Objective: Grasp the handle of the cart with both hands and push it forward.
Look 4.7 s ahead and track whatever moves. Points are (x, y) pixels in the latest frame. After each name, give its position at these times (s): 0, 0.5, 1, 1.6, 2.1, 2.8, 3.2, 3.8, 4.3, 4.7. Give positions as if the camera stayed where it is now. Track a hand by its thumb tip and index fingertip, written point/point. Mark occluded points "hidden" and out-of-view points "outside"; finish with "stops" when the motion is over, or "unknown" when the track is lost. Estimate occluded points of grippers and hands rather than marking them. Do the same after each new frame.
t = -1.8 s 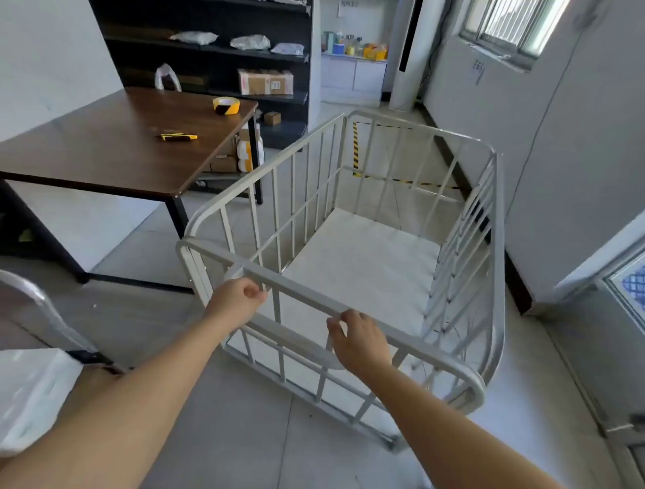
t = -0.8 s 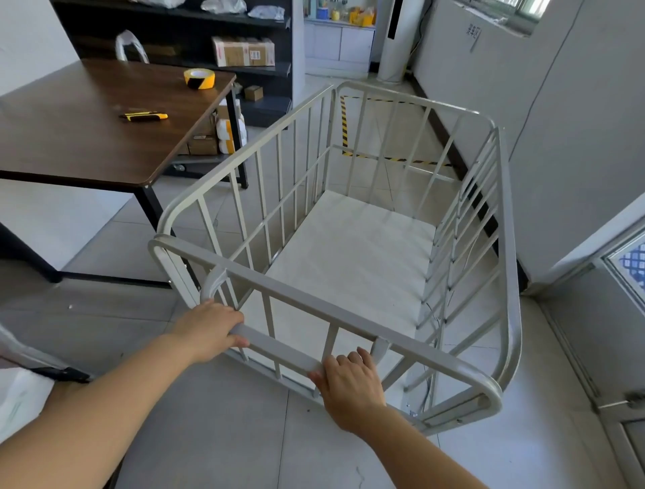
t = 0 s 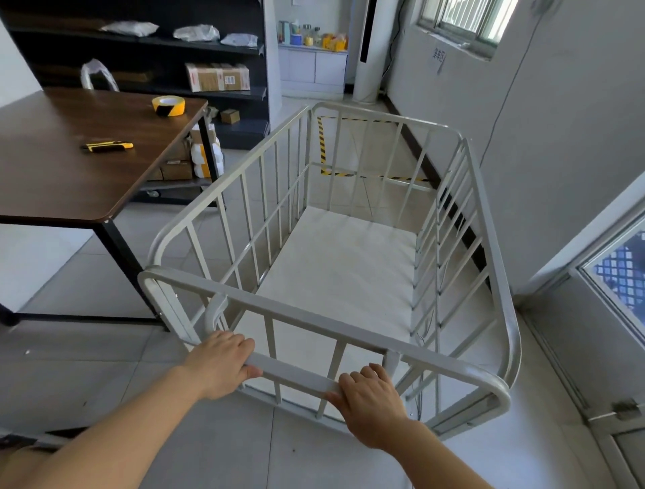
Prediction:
white metal cage cart: (338, 280) (365, 247) (379, 220) (369, 185) (364, 166) (373, 142) (374, 134) (356, 121) (337, 119) (329, 130)
left hand: (262, 365)/(245, 355) (306, 325)/(286, 318) (327, 285)/(310, 282) (328, 239)/(313, 236) (329, 212)/(315, 210) (343, 180)/(328, 184) (346, 171)/(334, 170) (325, 152)/(316, 151) (299, 148)/(291, 150) (285, 160)/(277, 158)
right hand: (327, 389)/(345, 392) (371, 335)/(374, 341) (389, 285)/(387, 298) (380, 232)/(380, 251) (371, 204)/(374, 224) (378, 174)/(379, 196) (380, 162)/(381, 183) (355, 141)/(359, 159) (326, 140)/(330, 159) (313, 152)/(319, 172)

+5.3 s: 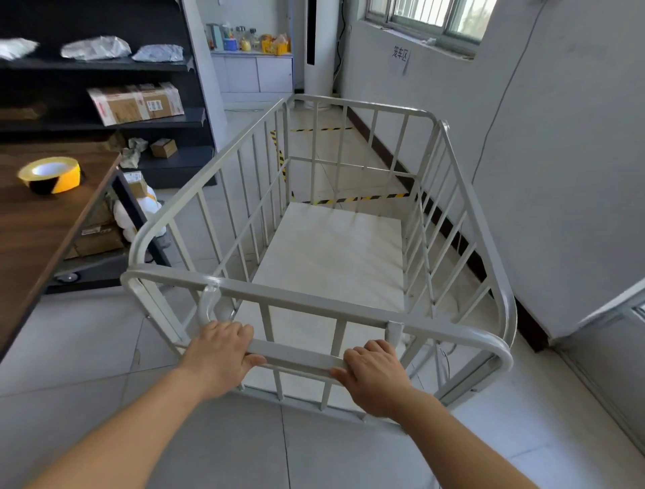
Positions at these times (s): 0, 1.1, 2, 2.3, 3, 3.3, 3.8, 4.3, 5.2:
white metal cage cart: (329, 270) (409, 269) (390, 197) (388, 190) (397, 170) (392, 158) (374, 136) (373, 123) (373, 105)
left hand: (266, 352)/(245, 343) (370, 383)/(354, 371) (374, 285)/(362, 270) (370, 276)/(357, 263) (370, 245)/(361, 231) (372, 217)/(357, 214) (361, 180)/(347, 180) (358, 170)/(346, 167) (367, 134)/(355, 137)
right hand: (337, 366)/(348, 369) (476, 363)/(457, 359) (445, 247)/(433, 261) (435, 243)/(428, 257) (430, 208)/(421, 225) (420, 193)/(414, 209) (401, 162)/(398, 182) (395, 146)/(392, 165) (390, 132)/(395, 138)

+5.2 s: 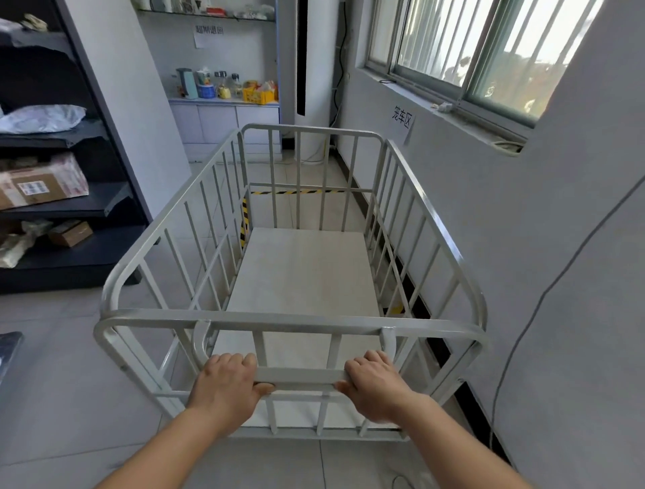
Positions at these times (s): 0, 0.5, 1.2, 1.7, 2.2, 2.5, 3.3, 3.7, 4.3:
white metal cage cart: (302, 289) (296, 240) (287, 203) (298, 185) (300, 170) (296, 163) (257, 164) (241, 176) (196, 195)
left hand: (275, 378)/(249, 376) (265, 299)/(246, 296) (260, 257)/(245, 255) (273, 229)/(259, 228) (281, 206)/(268, 207) (275, 196)/(263, 197) (220, 196)/(210, 194) (195, 209)/(184, 207) (149, 235)/(137, 230)
right hand: (332, 378)/(347, 378) (311, 302)/(326, 307) (297, 247)/(310, 260) (305, 227)/(318, 237) (312, 206)/(322, 212) (304, 197)/(314, 205) (247, 197)/(259, 207) (224, 212)/(238, 222) (168, 232)/(196, 248)

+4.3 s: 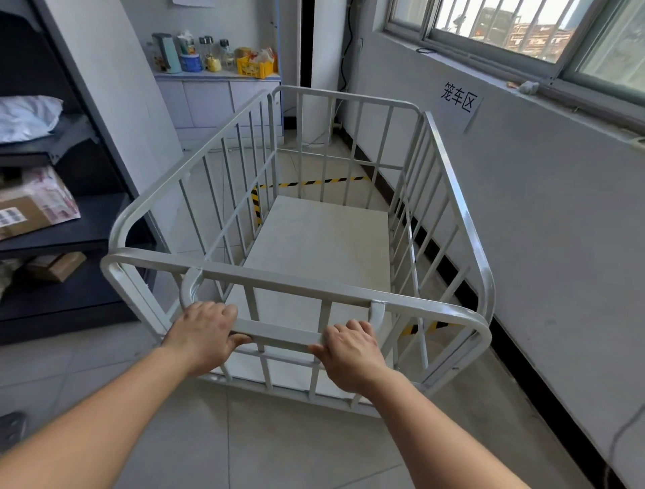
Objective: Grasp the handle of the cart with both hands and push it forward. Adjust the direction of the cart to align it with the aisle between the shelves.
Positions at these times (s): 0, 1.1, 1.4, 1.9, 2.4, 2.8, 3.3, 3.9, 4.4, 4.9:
white metal cage cart: (314, 260) (384, 361) (412, 349) (402, 285) (378, 228) (369, 202) (363, 177) (352, 163) (368, 158) (396, 162)
left hand: (252, 332)/(229, 323) outside outside (385, 383)/(354, 378) (364, 291)/(338, 289) (349, 255)/(328, 253) (334, 226)/(317, 224) (322, 199)/(297, 211) (384, 187)/(374, 186) (430, 194)/(393, 208)
right hand: (305, 341)/(325, 342) outside outside/(472, 465) (450, 376)/(460, 372) (413, 291)/(425, 295) (393, 254)/(406, 259) (376, 224)/(383, 232) (347, 210)/(356, 219) (398, 190)/(390, 187) (435, 178)/(424, 173)

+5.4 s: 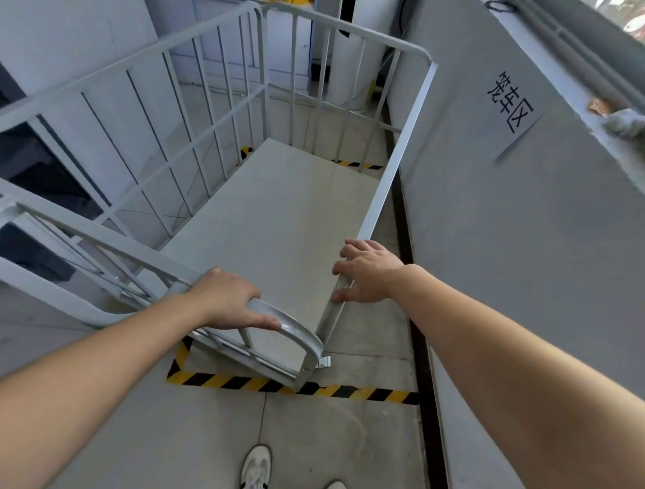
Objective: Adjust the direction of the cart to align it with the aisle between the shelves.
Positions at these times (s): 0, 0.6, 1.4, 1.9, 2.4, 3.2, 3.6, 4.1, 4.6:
white metal cage cart: (272, 227) (315, 231) (316, 227) (318, 223) (325, 222) (316, 214) (282, 217) (180, 208) (146, 183)
left hand: (285, 323)/(246, 309) (328, 322)/(291, 307) (341, 322)/(297, 314) (342, 322)/(298, 312) (347, 322)/(307, 308) (342, 324)/(302, 311) (270, 294)/(253, 267) (70, 270)/(75, 240) (6, 211)/(29, 189)
right hand: (329, 295)/(330, 267) (362, 294)/(361, 275) (371, 294)/(370, 276) (372, 294)/(371, 275) (374, 292)/(372, 275) (374, 294)/(371, 276) (298, 281)/(286, 269) (122, 246)/(133, 237) (41, 205)/(71, 222)

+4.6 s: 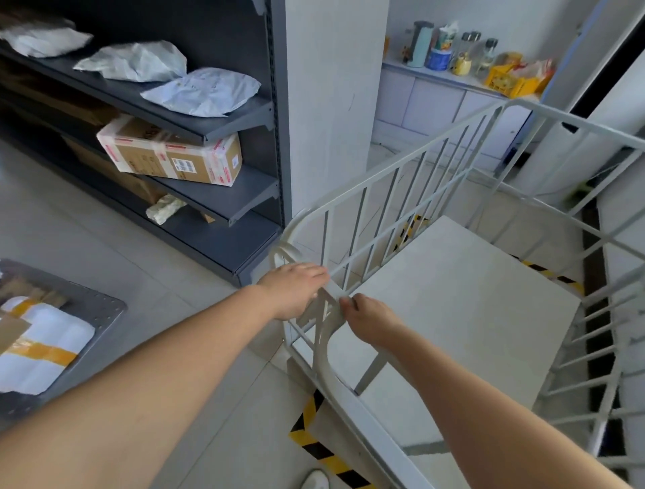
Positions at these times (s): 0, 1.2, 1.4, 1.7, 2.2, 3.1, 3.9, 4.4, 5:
white metal cage cart: (443, 308) (371, 268) (366, 260) (377, 251) (364, 234) (342, 224) stops
left hand: (314, 290)/(330, 271) (322, 298)/(310, 295) (312, 282)/(298, 278) (309, 249)/(311, 248) (298, 248)/(309, 246) (302, 240)/(309, 248) stops
right hand: (343, 295)/(350, 311) (327, 296)/(340, 320) (327, 297)/(339, 320) (303, 271)/(311, 288) (291, 250)/(292, 278) (296, 256)/(299, 286) (296, 258)/(299, 285) (293, 253)/(300, 285) (292, 248)/(300, 282)

